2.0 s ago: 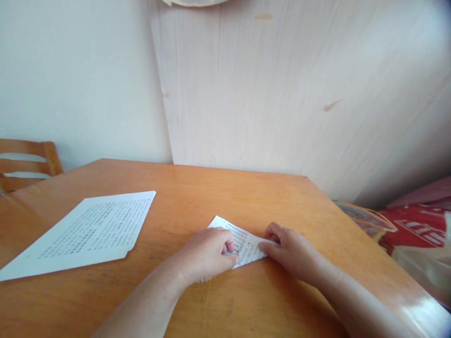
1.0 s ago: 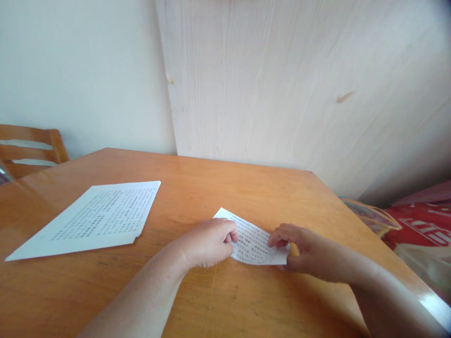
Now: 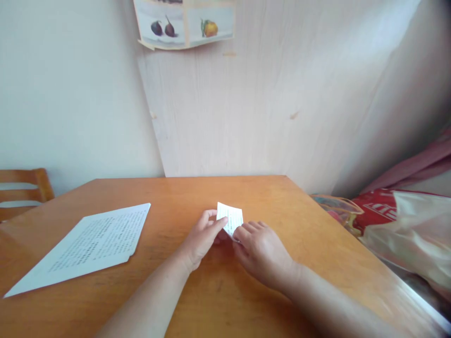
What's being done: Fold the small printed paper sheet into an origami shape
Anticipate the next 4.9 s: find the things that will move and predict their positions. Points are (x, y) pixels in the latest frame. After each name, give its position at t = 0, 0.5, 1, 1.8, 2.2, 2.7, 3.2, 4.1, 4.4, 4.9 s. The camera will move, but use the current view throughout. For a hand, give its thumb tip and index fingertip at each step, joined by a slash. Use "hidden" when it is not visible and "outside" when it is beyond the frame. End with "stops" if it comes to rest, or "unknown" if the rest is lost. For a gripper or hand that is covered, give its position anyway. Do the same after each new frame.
small folded printed paper sheet: (230, 221) (235, 261) (235, 259) (245, 273) (246, 279) (251, 282) (247, 284) (245, 291) stops
left hand: (227, 219)/(224, 216) (230, 245)/(234, 227) (233, 241)/(235, 222) (238, 250)/(234, 251) (235, 251)/(237, 249) (243, 270)/(246, 263) (246, 273)/(244, 261) (237, 269)/(244, 260) (236, 269)/(243, 260) (237, 270)/(246, 261)
right hand: (240, 242)/(240, 246) (272, 230)/(269, 226) (273, 262)/(258, 237) (288, 257)/(272, 252) (283, 265)/(278, 248) (275, 250)/(276, 258) (272, 263)/(269, 267) (274, 292)/(263, 288) (275, 292)/(266, 291) (275, 293)/(265, 292)

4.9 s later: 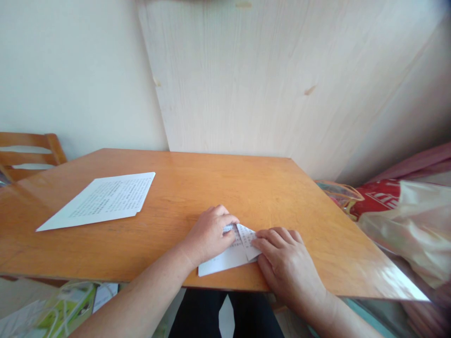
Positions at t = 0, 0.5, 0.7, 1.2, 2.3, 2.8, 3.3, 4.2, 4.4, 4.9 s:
left hand: (230, 232)/(240, 226) (233, 231)/(240, 227) (233, 232)/(240, 226) (231, 231)/(239, 226) (230, 235)/(240, 229) (230, 232)/(240, 228) (229, 233)/(240, 224) (233, 239)/(241, 235) (233, 239)/(240, 236) (229, 234)/(239, 228)
right hand: (261, 251)/(253, 250) (261, 252)/(252, 249) (260, 253)/(252, 249) (258, 261)/(251, 254) (256, 258)/(250, 253) stops

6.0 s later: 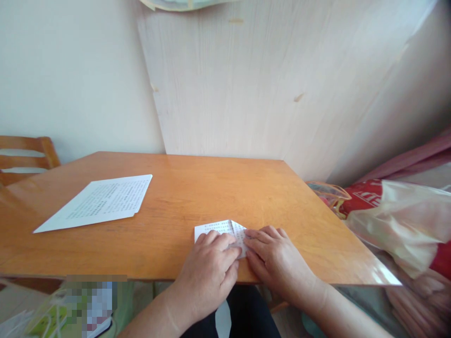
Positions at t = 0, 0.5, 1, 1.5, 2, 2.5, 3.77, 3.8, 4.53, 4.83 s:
small folded printed paper sheet: (226, 240) (226, 239) (226, 240) (224, 238) (224, 228) (223, 211) (225, 213) (226, 213) (225, 210) (216, 214)
left hand: (237, 262)/(243, 262) (239, 262)/(246, 260) (234, 257)/(234, 264) (220, 251)/(238, 249) (224, 251)/(235, 244) (221, 227)/(225, 232) (218, 228)/(234, 225) (218, 228)/(235, 225) (222, 224)/(234, 223) (224, 221)/(228, 220)
right hand: (252, 251)/(245, 252) (253, 240)/(247, 244) (251, 259)/(248, 268) (250, 264)/(241, 268) (256, 242)/(248, 243) (256, 220)/(252, 227) (249, 239)/(239, 230) (249, 239)/(239, 230) (245, 231)/(239, 231) (250, 210)/(248, 216)

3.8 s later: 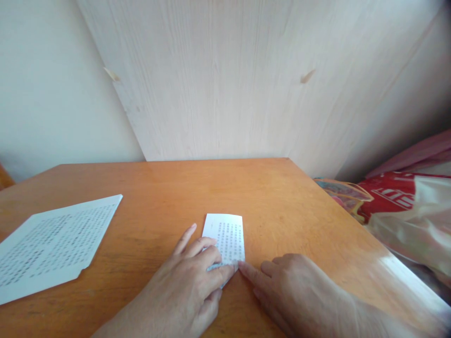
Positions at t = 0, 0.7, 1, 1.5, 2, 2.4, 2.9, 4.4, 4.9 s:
small folded printed paper sheet: (222, 252) (221, 251) (206, 262) (211, 278) (206, 279) (210, 273) (210, 277) stops
left hand: (211, 287)/(237, 277) (217, 280)/(236, 274) (220, 278)/(227, 268) (226, 275)/(229, 280) (177, 221)/(183, 217) (209, 241)/(214, 238) (214, 240)/(216, 241) (221, 242)/(218, 241) (221, 242)/(217, 240)
right hand: (260, 294)/(243, 278) (253, 288)/(244, 285) (257, 250)/(255, 257) (245, 272)/(248, 279) (242, 282)/(238, 282) (245, 278)/(231, 269) (243, 278)/(229, 270) (246, 279)/(233, 275) (242, 287)/(232, 279)

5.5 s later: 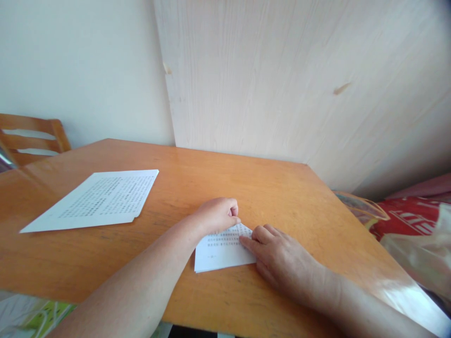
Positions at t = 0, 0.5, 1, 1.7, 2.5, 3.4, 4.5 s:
left hand: (238, 222)/(234, 219) (230, 216)/(233, 217) (234, 224)/(238, 226) (241, 230)/(238, 226) (242, 234)/(238, 225) (242, 242)/(238, 225) (243, 227)/(239, 225)
right hand: (259, 257)/(247, 250) (260, 257)/(247, 251) (260, 257)/(247, 250) (260, 255)/(251, 254) (261, 241)/(262, 239) stops

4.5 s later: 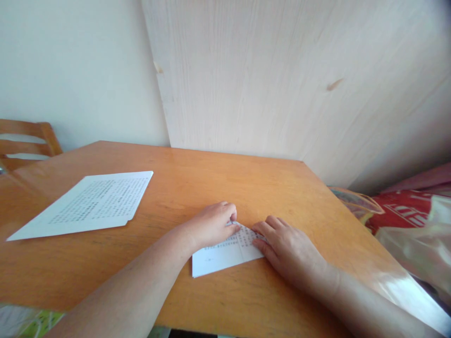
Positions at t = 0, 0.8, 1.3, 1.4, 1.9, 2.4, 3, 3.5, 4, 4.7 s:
left hand: (239, 226)/(235, 224) (239, 226)/(234, 225) (239, 235)/(235, 224) stops
right hand: (258, 240)/(256, 238) (261, 255)/(244, 248) (265, 251)/(250, 244) (262, 246)/(246, 237) (257, 241)/(237, 227) (257, 241)/(238, 226) (256, 239)/(241, 231) (272, 248)/(252, 236) (290, 261)/(270, 246) (296, 255)/(284, 257)

